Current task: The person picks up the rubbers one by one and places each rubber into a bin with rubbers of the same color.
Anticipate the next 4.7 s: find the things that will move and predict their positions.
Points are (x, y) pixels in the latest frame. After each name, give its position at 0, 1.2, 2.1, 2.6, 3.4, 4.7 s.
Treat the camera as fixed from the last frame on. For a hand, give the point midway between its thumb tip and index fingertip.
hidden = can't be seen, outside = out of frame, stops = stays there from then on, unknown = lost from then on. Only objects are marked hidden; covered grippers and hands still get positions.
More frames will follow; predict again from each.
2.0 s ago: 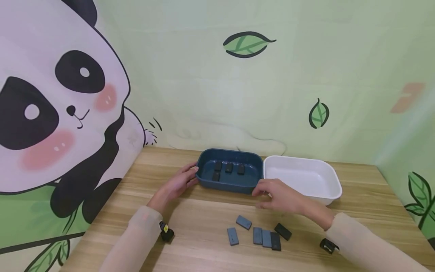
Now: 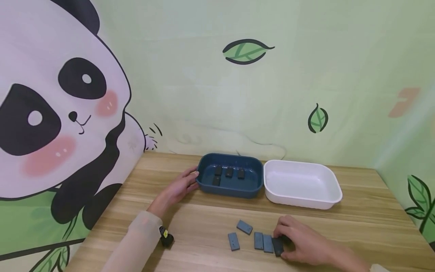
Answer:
black rubber: (278, 246) (239, 204) (228, 179) stops
right hand: (268, 238) (234, 199) (224, 175) stops

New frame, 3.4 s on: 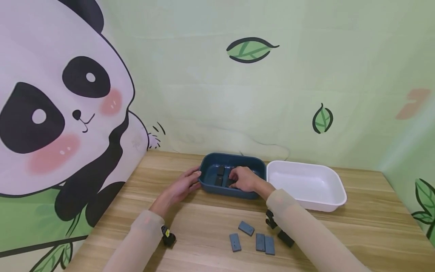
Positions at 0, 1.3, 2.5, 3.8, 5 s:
black rubber: (286, 239) (286, 239) (286, 239) (283, 240) (273, 219)
right hand: (226, 179) (227, 176) (266, 211) (276, 232) (265, 213)

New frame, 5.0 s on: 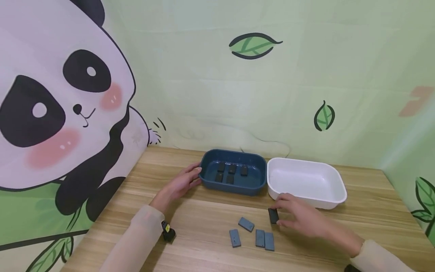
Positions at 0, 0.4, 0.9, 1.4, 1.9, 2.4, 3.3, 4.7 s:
black rubber: (273, 216) (259, 192) (249, 176) (244, 179) stops
right hand: (266, 210) (252, 188) (243, 175) (239, 175) (238, 176) (238, 178) (237, 178) (264, 159)

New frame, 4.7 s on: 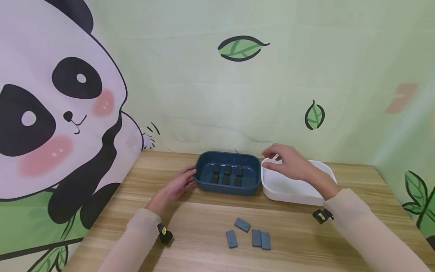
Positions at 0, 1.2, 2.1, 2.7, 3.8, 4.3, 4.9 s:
blue-grey rubber: (243, 224) (243, 224) (243, 225) (244, 226) (262, 194) (278, 175) (284, 171)
left hand: (196, 165) (231, 209) (234, 217) (240, 219) (256, 191) (272, 173) (277, 169)
right hand: (257, 159) (328, 165) (321, 172) (321, 175) stops

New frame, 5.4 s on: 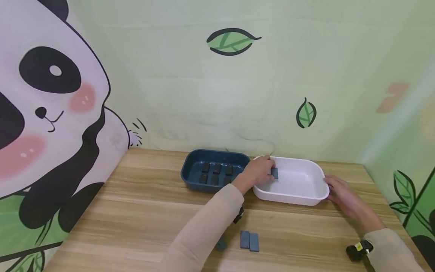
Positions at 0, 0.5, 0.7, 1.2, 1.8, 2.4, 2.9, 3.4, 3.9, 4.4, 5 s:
left hand: (267, 170) (265, 170) (265, 170) (264, 171) (265, 173) (268, 169) (266, 171) (240, 188) (220, 219) (217, 234) (218, 233)

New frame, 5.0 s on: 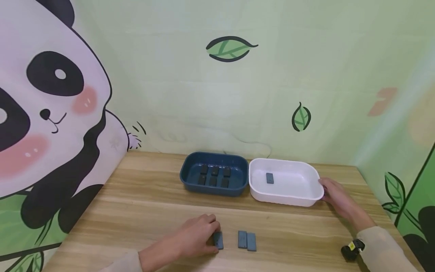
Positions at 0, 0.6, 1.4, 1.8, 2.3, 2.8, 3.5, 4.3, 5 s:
blue-grey rubber: (219, 240) (234, 230) (272, 183) (274, 185) (273, 189) stops
left hand: (216, 234) (230, 224) (265, 181) (266, 182) (265, 185) (265, 185) (265, 185) (267, 178) (245, 210)

